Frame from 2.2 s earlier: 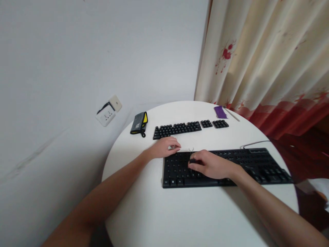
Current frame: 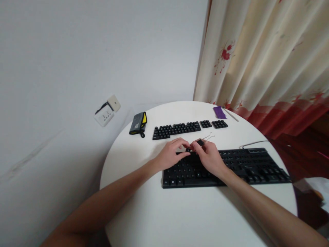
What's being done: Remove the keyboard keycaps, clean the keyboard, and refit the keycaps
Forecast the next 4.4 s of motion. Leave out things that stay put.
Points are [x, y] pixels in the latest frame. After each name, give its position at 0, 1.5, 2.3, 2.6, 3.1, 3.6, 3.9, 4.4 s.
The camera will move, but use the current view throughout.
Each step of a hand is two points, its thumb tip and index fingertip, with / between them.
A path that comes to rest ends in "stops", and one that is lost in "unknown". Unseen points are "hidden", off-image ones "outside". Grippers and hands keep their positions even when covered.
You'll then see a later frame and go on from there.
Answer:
wire keycap puller with black handle: [200, 143] [203, 141] [202, 142] [203, 141] [202, 141] [200, 156] [201, 164] [196, 158]
black keycap: [188, 150] [171, 139] [167, 137] [167, 137] [167, 137] hidden hidden hidden
left hand: [191, 153]/[190, 148] [175, 141]/[175, 138] [172, 138]/[172, 128] [172, 138]/[171, 128] [172, 138]/[171, 128] [179, 142]/[181, 139] [184, 151]/[186, 151] [184, 153]/[185, 154]
right hand: [193, 142]/[190, 148] [196, 140]/[193, 145] [195, 141]/[192, 146] [196, 140]/[193, 146] [196, 139]/[192, 147] [197, 161]/[196, 166] [199, 174]/[196, 179] [192, 161]/[195, 171]

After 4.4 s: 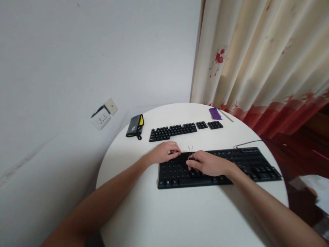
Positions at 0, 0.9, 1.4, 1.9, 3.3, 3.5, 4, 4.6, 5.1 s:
wire keycap puller with black handle: [191, 159] [193, 146] [194, 145] [195, 145] [198, 143] [197, 143] [198, 143] [199, 142] [201, 140]
black keycap: hidden [184, 154] [184, 153] [186, 155] [168, 137] stops
left hand: [180, 154]/[181, 155] [183, 161]/[183, 151] [185, 157]/[186, 155] [188, 158]/[189, 156] [172, 139]/[172, 130] [172, 139]/[172, 129] [168, 139]/[168, 129] [168, 139]/[168, 129] [150, 130]/[154, 123]
right hand: [187, 162]/[191, 172] [187, 146]/[189, 155] [188, 145]/[184, 149] [189, 145]/[189, 153] [191, 141]/[188, 148] [191, 141]/[188, 148] [191, 141]/[188, 148] [191, 141]/[188, 147] [194, 138]/[191, 145]

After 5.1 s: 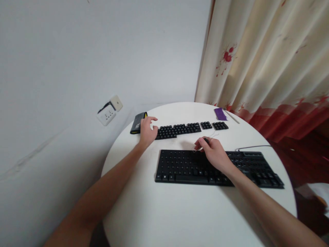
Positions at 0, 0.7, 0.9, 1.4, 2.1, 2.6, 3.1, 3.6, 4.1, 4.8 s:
wire keycap puller with black handle: [206, 140] [204, 150] [202, 155] [198, 163] [195, 156] [202, 144] [202, 142] [201, 143] [204, 140] [206, 139]
black keycap: hidden hidden hidden hidden hidden [192, 155] [192, 150] [193, 152] [182, 131] [177, 136]
left hand: [154, 128]/[158, 121] [185, 157]/[189, 159] [187, 162]/[191, 164] [186, 161]/[190, 164] [187, 161]/[188, 164] [193, 162]/[192, 154] [191, 152]/[194, 149] [192, 153]/[194, 152] [186, 133]/[184, 131] [182, 139]/[180, 138]
right hand: [198, 138]/[195, 145] [197, 151]/[197, 156] [196, 159]/[197, 165] [193, 170]/[193, 175] [190, 158]/[197, 169] [195, 144]/[196, 154] [195, 141]/[194, 147] [196, 142]/[196, 150] [198, 139]/[195, 147] [200, 137]/[197, 146]

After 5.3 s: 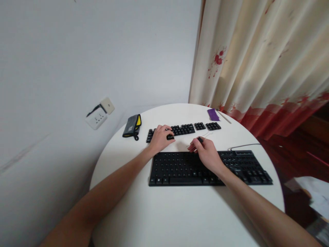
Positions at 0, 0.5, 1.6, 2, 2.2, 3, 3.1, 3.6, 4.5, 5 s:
wire keycap puller with black handle: [200, 140] [202, 139] [204, 137] [204, 137] [202, 139] [195, 161] [194, 161] [198, 142] stops
left hand: [175, 140]/[174, 136] [174, 139]/[174, 132] [173, 139]/[174, 127] [172, 139]/[174, 127] [174, 138]/[175, 127] [187, 154]/[190, 156] [187, 154]/[190, 156] [189, 150]/[190, 151] stops
right hand: [194, 138]/[191, 146] [195, 136]/[193, 145] [197, 135]/[195, 143] [197, 136]/[195, 143] [195, 141]/[194, 148] [193, 168]/[197, 174] [191, 166]/[198, 172] [193, 144]/[195, 153] [194, 139]/[193, 146] [193, 140]/[194, 148]

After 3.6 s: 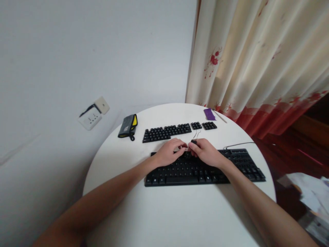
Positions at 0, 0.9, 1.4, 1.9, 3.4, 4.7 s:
wire keycap puller with black handle: [194, 142] [196, 139] [194, 140] [196, 139] [199, 137] [199, 137]
black keycap: [188, 153] [187, 148] [187, 149] [189, 154] [171, 136] [174, 134]
left hand: [186, 150]/[186, 151] [186, 149]/[188, 147] [186, 150]/[188, 149] [187, 154]/[189, 152] [173, 137]/[174, 136] [176, 140]/[176, 134]
right hand: [189, 144]/[191, 153] [190, 139]/[189, 145] [189, 140]/[190, 148] [191, 137]/[190, 146] [194, 135]/[191, 143] [193, 135]/[191, 143]

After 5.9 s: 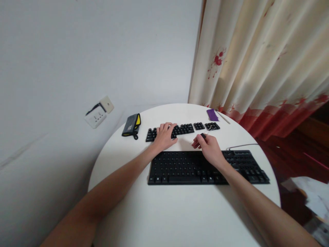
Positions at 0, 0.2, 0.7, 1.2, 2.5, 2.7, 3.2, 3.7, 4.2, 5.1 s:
wire keycap puller with black handle: [204, 136] [205, 135] [204, 135] [204, 136] [197, 150] [201, 141] [202, 137] [200, 139] [205, 135] [205, 135]
black keycap: hidden hidden hidden hidden [196, 162] [195, 153] [193, 147] [193, 151] [178, 132] [177, 135]
left hand: [176, 138]/[177, 125] [177, 140]/[178, 126] [175, 138]/[176, 125] [180, 138]/[182, 128] [192, 154]/[193, 157] [189, 147]/[194, 148] [192, 150]/[191, 147] [194, 153]/[197, 151] [181, 134]/[181, 132] [180, 138]/[179, 131]
right hand: [197, 134]/[194, 142] [198, 132]/[196, 141] [198, 133]/[195, 142] [197, 136]/[196, 143] [193, 155]/[197, 162] [195, 143]/[197, 151] [195, 137]/[194, 143] [194, 139]/[195, 146] [198, 135]/[196, 141] [199, 134]/[197, 140]

